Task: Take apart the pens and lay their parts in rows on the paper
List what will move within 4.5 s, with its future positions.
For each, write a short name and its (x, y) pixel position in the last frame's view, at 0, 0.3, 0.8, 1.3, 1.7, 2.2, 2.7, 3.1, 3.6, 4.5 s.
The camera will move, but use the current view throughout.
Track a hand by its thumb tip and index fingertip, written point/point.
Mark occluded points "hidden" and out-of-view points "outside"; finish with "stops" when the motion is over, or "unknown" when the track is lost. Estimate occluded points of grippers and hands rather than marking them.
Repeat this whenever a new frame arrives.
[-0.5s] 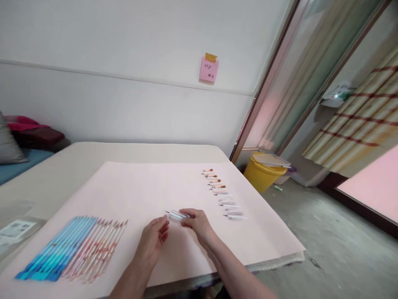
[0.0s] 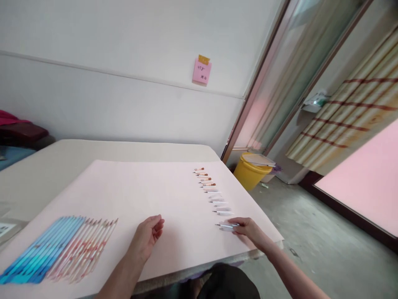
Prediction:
pink and white patterned pen: (104, 247) (104, 247) (104, 247) (104, 247) (104, 247) (104, 247) (104, 247) (104, 247) (122, 235) (150, 216)
left hand: (162, 217)/(160, 218) (163, 217)/(162, 218) (163, 218)/(162, 218) (162, 217)/(161, 217) (157, 217)/(156, 216) (154, 217)/(153, 215) (156, 217)/(154, 217) (149, 214)/(150, 215) (115, 224)/(118, 227) (151, 208)/(151, 207)
right hand: (235, 230)/(228, 223) (237, 223)/(230, 218) (238, 222)/(233, 218) (245, 228)/(241, 221) (238, 227)/(233, 216) (238, 226)/(231, 220) (178, 234)/(171, 230) (160, 222)/(155, 221) (163, 219)/(158, 218) (156, 214)/(156, 226)

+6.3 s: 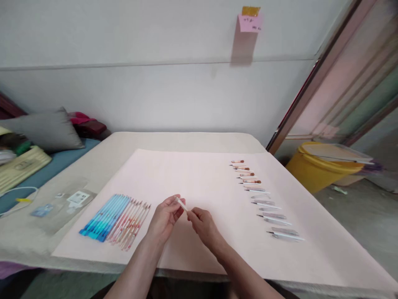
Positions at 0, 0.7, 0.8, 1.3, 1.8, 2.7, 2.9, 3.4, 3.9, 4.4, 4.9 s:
pink and white patterned pen: (183, 206) (184, 207) (182, 207) (177, 206) (177, 204) (186, 207) (185, 207) (176, 203) (194, 215) (190, 212) (187, 210)
left hand: (181, 202)/(179, 197) (182, 201)/(181, 197) (177, 198)/(176, 199) (170, 196)/(168, 199) (165, 197)/(164, 198) (187, 207)/(185, 206) (187, 207)/(185, 206) (175, 201)/(173, 202) (196, 212)/(195, 214) (192, 210)/(191, 211) (189, 207)/(188, 210)
right hand: (189, 213)/(189, 223) (189, 211)/(189, 222) (189, 213)/(189, 223) (190, 214)/(185, 210) (196, 214)/(188, 209) (197, 211)/(189, 208) (197, 213)/(188, 208) (200, 212)/(196, 210) (197, 212)/(191, 210) (193, 212)/(189, 210) (188, 210)/(184, 208)

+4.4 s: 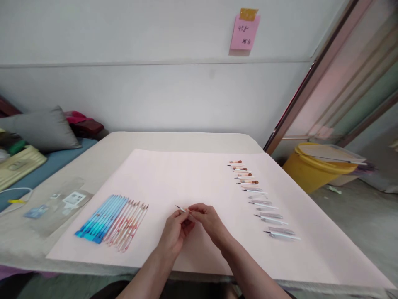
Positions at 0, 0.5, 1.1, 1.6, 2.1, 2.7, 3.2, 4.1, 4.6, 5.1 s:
pink and white patterned pen: (188, 213) (185, 211) (208, 168) (208, 160) stops
pink and white patterned pen: (137, 228) (137, 228) (137, 228) (137, 228) (137, 228) (137, 228) (153, 221) (183, 209) (182, 210) (183, 207)
left hand: (190, 210)/(189, 211) (186, 207)/(186, 210) (184, 201)/(182, 202) (188, 200)/(186, 201) (187, 199)/(185, 200) (182, 208)/(184, 209) (142, 210)/(148, 210) (181, 203)/(184, 201) (181, 203)/(180, 204) (178, 201)/(178, 199)
right hand: (191, 213)/(187, 210) (186, 211)/(182, 208) (214, 169)/(209, 165) (212, 161)/(209, 159) (219, 160)/(213, 157) (191, 223)/(184, 220) (192, 225)/(187, 225) (187, 211)/(186, 221) (186, 216)/(186, 225) (188, 216)/(188, 223)

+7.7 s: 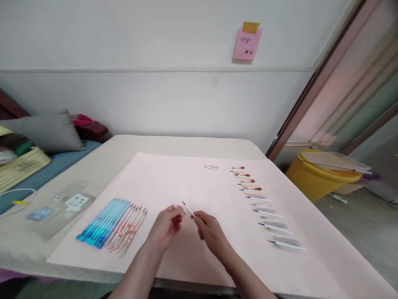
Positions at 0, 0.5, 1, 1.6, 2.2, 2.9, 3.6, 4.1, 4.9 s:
pink and white patterned pen: (188, 209) (184, 212) (191, 218) (187, 217) (187, 216) (210, 187) (212, 173) stops
left hand: (182, 206)/(182, 209) (190, 214)/(187, 219) (196, 220)/(194, 223) (193, 216)/(193, 217) (187, 211)/(186, 213) (191, 212)/(190, 216) (194, 206)/(193, 211) (194, 207)/(193, 211) (188, 215)/(190, 217)
right hand: (195, 216)/(192, 224) (193, 223)/(188, 224) (203, 217)/(194, 212) (195, 222)/(187, 214) (195, 216)/(194, 211) (215, 188)/(215, 184) (216, 172)/(216, 169) (215, 182)/(215, 181) (193, 218)/(189, 219)

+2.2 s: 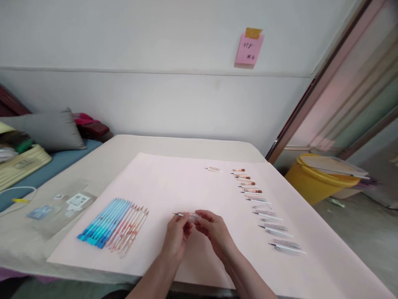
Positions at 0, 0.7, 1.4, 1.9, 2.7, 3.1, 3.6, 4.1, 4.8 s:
pink and white patterned pen: (189, 217) (212, 188) (214, 174) stops
pink and white patterned pen: (137, 233) (137, 233) (137, 233) (137, 233) (137, 233) (142, 237) (149, 243) (192, 226) (188, 220)
left hand: (190, 212)/(188, 214) (193, 213)/(192, 217) (196, 207)/(195, 212) (196, 208)/(195, 212) (191, 216)/(192, 218) (155, 214)/(156, 213) (155, 221)/(156, 220) (191, 217)/(191, 212) (188, 209)/(183, 216)
right hand: (198, 217)/(196, 213) (217, 190)/(217, 186) (217, 174)/(217, 171) (217, 184)/(216, 183) (195, 220)/(191, 220) (198, 220)/(194, 222) (198, 220)/(194, 222) (194, 218)/(188, 230) (188, 223)/(191, 235)

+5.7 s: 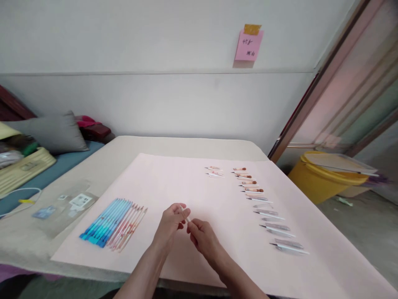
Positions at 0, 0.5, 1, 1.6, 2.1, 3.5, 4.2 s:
left hand: (188, 210)/(187, 206) (186, 210)/(184, 201) (186, 209)/(183, 201) (185, 209)/(184, 205) (183, 207)/(184, 203) (169, 202)/(167, 204) (180, 206)/(178, 209)
right hand: (190, 222)/(189, 233) (191, 223)/(190, 233) (191, 223)/(189, 234) (191, 223)/(190, 233) (191, 223)/(190, 233) (194, 220)/(195, 232) (198, 224)/(196, 227)

